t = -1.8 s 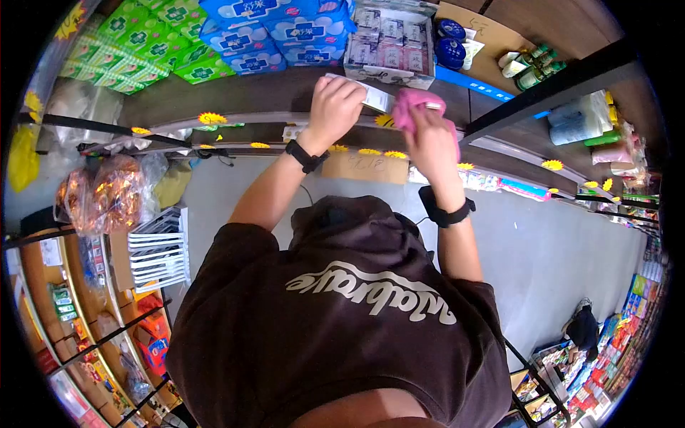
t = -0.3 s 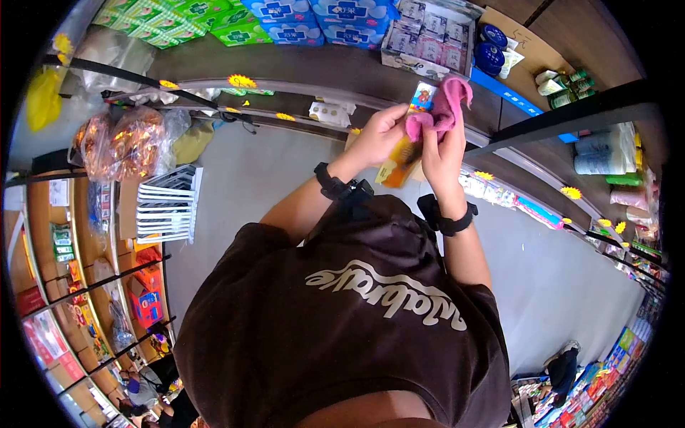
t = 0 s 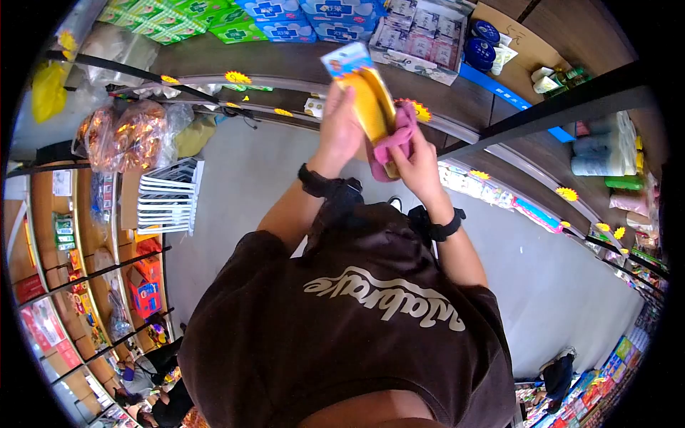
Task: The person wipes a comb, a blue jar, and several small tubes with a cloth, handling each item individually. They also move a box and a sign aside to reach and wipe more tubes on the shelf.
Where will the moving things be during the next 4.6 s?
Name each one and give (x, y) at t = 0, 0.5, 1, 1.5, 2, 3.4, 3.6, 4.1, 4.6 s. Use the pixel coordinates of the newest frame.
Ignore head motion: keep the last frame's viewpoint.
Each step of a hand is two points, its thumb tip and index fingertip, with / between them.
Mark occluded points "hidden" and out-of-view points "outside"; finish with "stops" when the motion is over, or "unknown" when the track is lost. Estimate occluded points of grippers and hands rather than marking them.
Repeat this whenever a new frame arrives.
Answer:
comb in yellow-orange package: (366, 98) (343, 87) (319, 56) (316, 51) (313, 55) (318, 55) stops
pink cloth: (395, 140) (409, 123) (469, 104) (445, 97) (443, 96) (449, 97) (456, 100) (452, 100) (439, 93)
left hand: (349, 85)/(356, 70) (329, 75)/(335, 69) (309, 52)/(313, 45) (306, 45)/(312, 39) (303, 53)/(307, 48) (305, 54)/(304, 47) (314, 59)/(311, 45) (327, 61)/(325, 46) (423, 85)/(420, 73)
right hand: (392, 142)/(401, 118) (415, 111)/(418, 107) (475, 93)/(485, 98) (442, 96)/(449, 98) (427, 99)/(434, 104) (440, 96)/(446, 103) (447, 100)/(455, 110) (433, 105)/(439, 102) (418, 104)/(422, 87)

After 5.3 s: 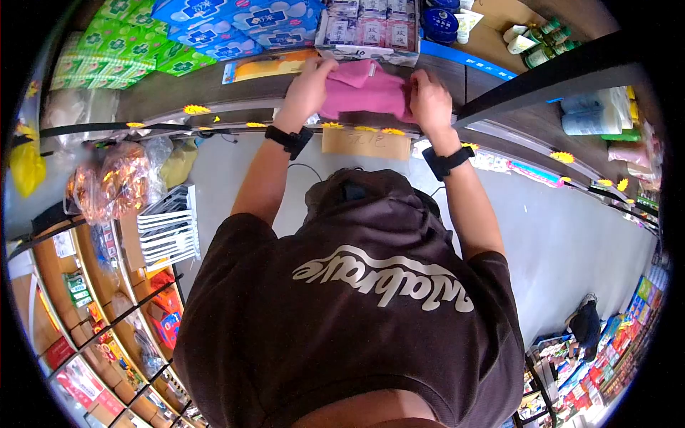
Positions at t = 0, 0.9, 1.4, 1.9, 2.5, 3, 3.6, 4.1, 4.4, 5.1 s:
pink cloth: (363, 92) (380, 86) (411, 82) (428, 79) (424, 83) (424, 90) (435, 92) (481, 55) (460, 70) (429, 84)
round blue jar: (440, 24) (440, 24) (440, 24) (440, 24) (440, 24) (440, 24) (445, 26) (437, 40) (424, 59) (407, 78)
left hand: (322, 77)/(334, 63) (359, 102)/(375, 76) (390, 83)/(389, 80) (412, 92)/(414, 86) (395, 83)/(391, 78) (410, 64)/(403, 61) (449, 34)/(444, 7) (448, 70)/(434, 19) (435, 95)/(403, 29) (400, 98)/(405, 74)
right hand: (416, 85)/(415, 78) (388, 101)/(391, 81) (418, 90)/(419, 89) (423, 88)/(434, 73) (411, 95)/(416, 80) (404, 89)/(410, 85) (468, 86)/(458, 76) (432, 98)/(441, 78) (469, 76)/(441, 57) (406, 143)/(413, 107)

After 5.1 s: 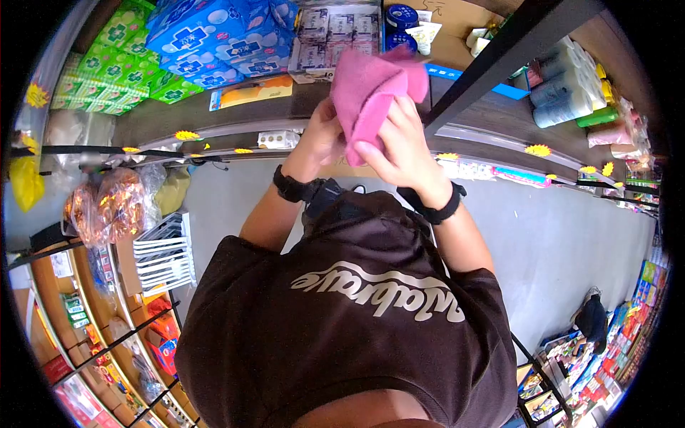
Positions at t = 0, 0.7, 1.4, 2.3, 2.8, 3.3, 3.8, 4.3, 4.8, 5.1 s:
pink cloth: (374, 91) (376, 107) (363, 112) (373, 106) (388, 96) (400, 97) (415, 97) (420, 91) (426, 76) (390, 75)
round blue jar: (360, 90) (353, 106) (348, 105) (361, 97) (366, 91) (357, 47) (369, 50) (365, 51) (359, 51) (355, 51)
round blue jar: (401, 17) (401, 17) (401, 17) (401, 17) (401, 17) (401, 17) (401, 17) (405, 16) (397, 33) (391, 38)
left hand: (355, 108)/(361, 87) (331, 90)/(355, 77) (343, 92)/(355, 86) (356, 90)/(365, 78) (374, 98)/(373, 72) (366, 56)/(352, 27) (374, 58)/(362, 37) (410, 23)/(399, 1) (403, 53)/(392, 7) (387, 94)/(384, 47)
right hand: (358, 145)/(362, 113) (371, 111)/(370, 95) (359, 108)/(366, 86) (385, 96)/(380, 78) (390, 98)/(384, 88) (419, 100)/(410, 87) (429, 101)/(417, 97) (429, 97)/(423, 85) (424, 84)/(414, 79) (385, 77)/(390, 56)

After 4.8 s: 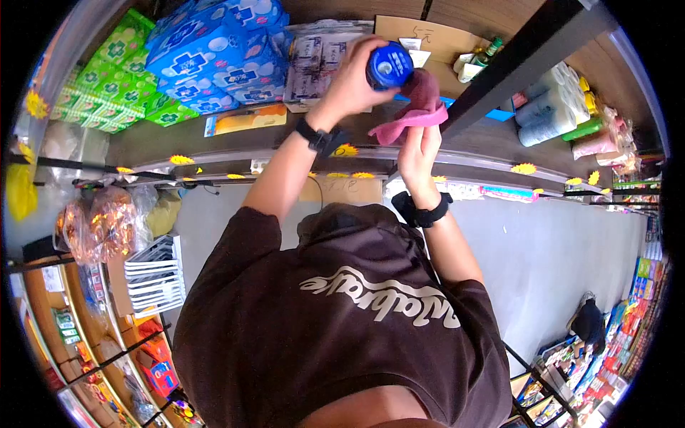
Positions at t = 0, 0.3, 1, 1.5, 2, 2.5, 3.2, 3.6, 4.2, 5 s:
pink cloth: (416, 108) (383, 109) (365, 138) (385, 128) (385, 127) (388, 137) (345, 127) (369, 144) (397, 125) (382, 140)
round blue jar: (390, 66) (384, 71) (363, 93) (337, 122) (354, 123) (364, 136) (366, 133) (368, 131) (375, 124) (366, 142)
left hand: (394, 85)/(386, 40) (380, 127)/(379, 83) (368, 155)/(355, 104) (353, 144)/(330, 84) (316, 115)/(359, 100) (372, 153)/(360, 101) (348, 144)/(343, 110) (368, 145)/(363, 104) (359, 133)/(361, 99) (370, 160)/(369, 118)
right hand: (415, 116)/(405, 111) (379, 111)/(383, 90) (376, 103)/(371, 97) (370, 134)/(369, 122) (377, 128)/(375, 111) (401, 118)/(390, 105) (347, 156)/(347, 130) (377, 128)/(370, 110) (397, 137)/(388, 121) (378, 119)/(376, 107)

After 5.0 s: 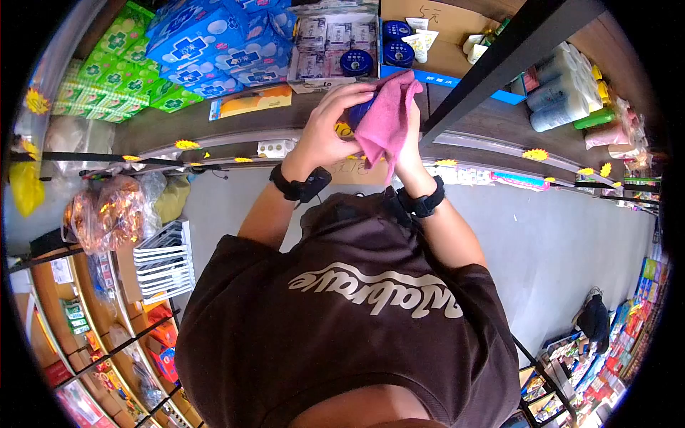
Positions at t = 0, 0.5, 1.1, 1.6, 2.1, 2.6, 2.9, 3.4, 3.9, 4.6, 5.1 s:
pink cloth: (387, 118) (377, 113) (421, 126) (438, 133) (442, 134) (427, 100) (391, 97) (402, 113) (412, 106) (372, 105) (362, 115)
round blue jar: (362, 112) (362, 97) (349, 50) (351, 52) stops
round blue jar: (398, 53) (398, 53) (398, 53) (399, 51) (405, 40) (409, 71) (399, 75) (381, 83) (384, 94) (370, 95) (362, 95)
left hand: (375, 139)/(373, 94) (374, 118)/(369, 82) (363, 60)/(352, 30) (397, 58)/(388, 29) (407, 57)/(399, 31) (409, 97)/(393, 36) (383, 115)/(367, 52) (382, 115)/(373, 72) (386, 121)/(373, 98) (365, 133)/(363, 98) (351, 122)/(344, 78)
right hand: (383, 97)/(381, 85) (378, 99)/(385, 83) (431, 124)/(439, 110) (446, 137)/(455, 121) (443, 136)/(452, 115) (404, 101)/(406, 89) (422, 72)/(410, 64) (388, 108)/(399, 79) (426, 93)/(432, 80) (392, 90)/(387, 79) (358, 129)/(364, 96)

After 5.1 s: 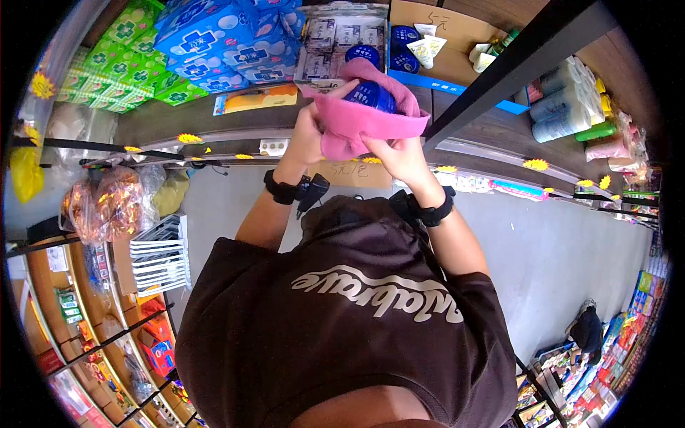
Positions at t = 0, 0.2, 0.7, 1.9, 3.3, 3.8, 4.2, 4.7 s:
pink cloth: (368, 118) (364, 120) (378, 135) (366, 131) (384, 123) (401, 113) stops
round blue jar: (370, 98) (369, 99) (379, 111) (376, 108) (363, 112) (344, 56) (332, 44) (333, 62)
left hand: (358, 124)/(353, 80) (368, 138)/(354, 88) (367, 146)/(370, 105) (371, 143)/(351, 94) (366, 135)/(363, 92) (358, 75)/(327, 43) (345, 56)/(321, 30) (338, 72)/(327, 47)
right hand: (364, 132)/(371, 99) (370, 114)/(385, 82) (361, 130)/(379, 96) (376, 123)/(379, 96) (382, 108)/(381, 88) (407, 104)/(407, 96) (415, 107)/(413, 99) (406, 105)/(404, 97)

